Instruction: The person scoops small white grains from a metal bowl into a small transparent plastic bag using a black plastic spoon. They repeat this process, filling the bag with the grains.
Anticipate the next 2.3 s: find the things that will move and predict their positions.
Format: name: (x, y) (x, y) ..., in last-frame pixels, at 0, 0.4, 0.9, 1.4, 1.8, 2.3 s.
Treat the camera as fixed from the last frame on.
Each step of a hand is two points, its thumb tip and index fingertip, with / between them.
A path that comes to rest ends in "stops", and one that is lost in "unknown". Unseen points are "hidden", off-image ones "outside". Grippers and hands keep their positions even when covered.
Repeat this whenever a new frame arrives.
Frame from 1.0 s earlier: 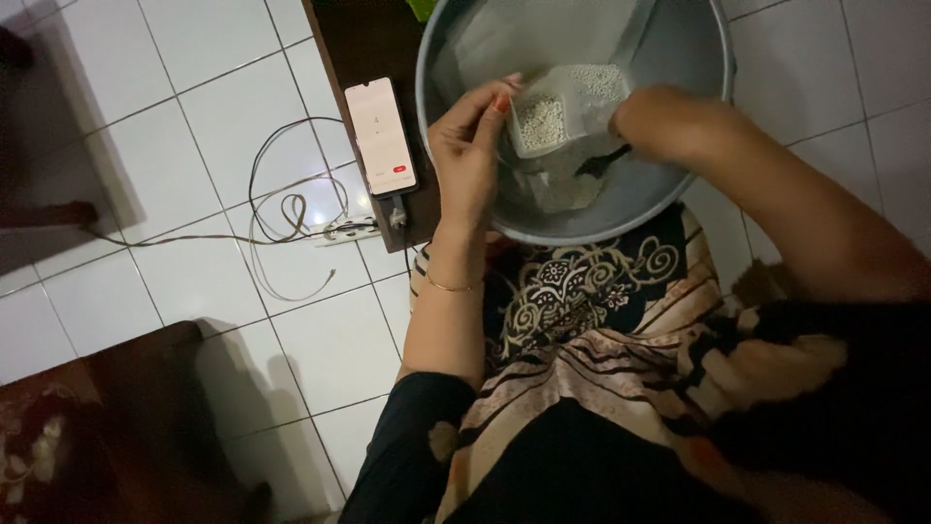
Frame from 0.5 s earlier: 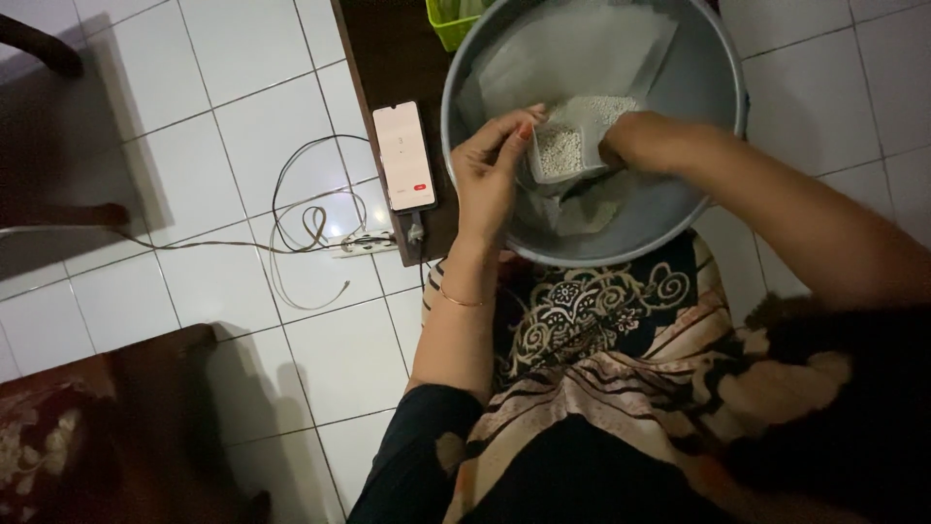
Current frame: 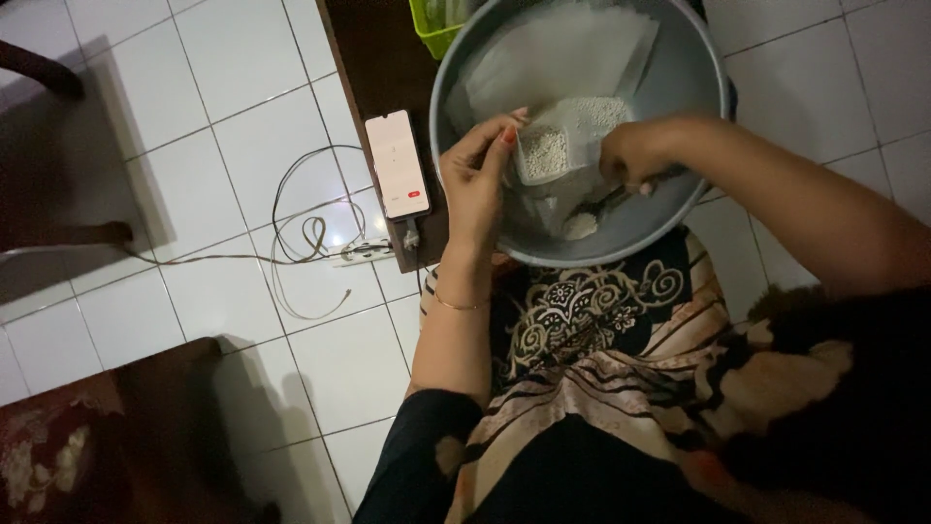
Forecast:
black plastic spoon: (604, 207) (613, 194) (648, 119) (583, 101) (577, 41) (564, 39)
small clear plastic bag of white grains: (544, 153) (549, 153) (552, 150) (540, 139) (537, 88) (524, 89)
left hand: (514, 126)/(524, 124) (518, 129)/(528, 126) (519, 127)/(528, 120) (503, 117)/(512, 110) (498, 69)/(507, 57) (485, 69)/(494, 62)
right hand: (633, 201)/(618, 181) (649, 174)/(646, 186) (702, 97)/(677, 101) (659, 82)/(636, 98) (653, 44)/(650, 58) (654, 30)/(598, 16)

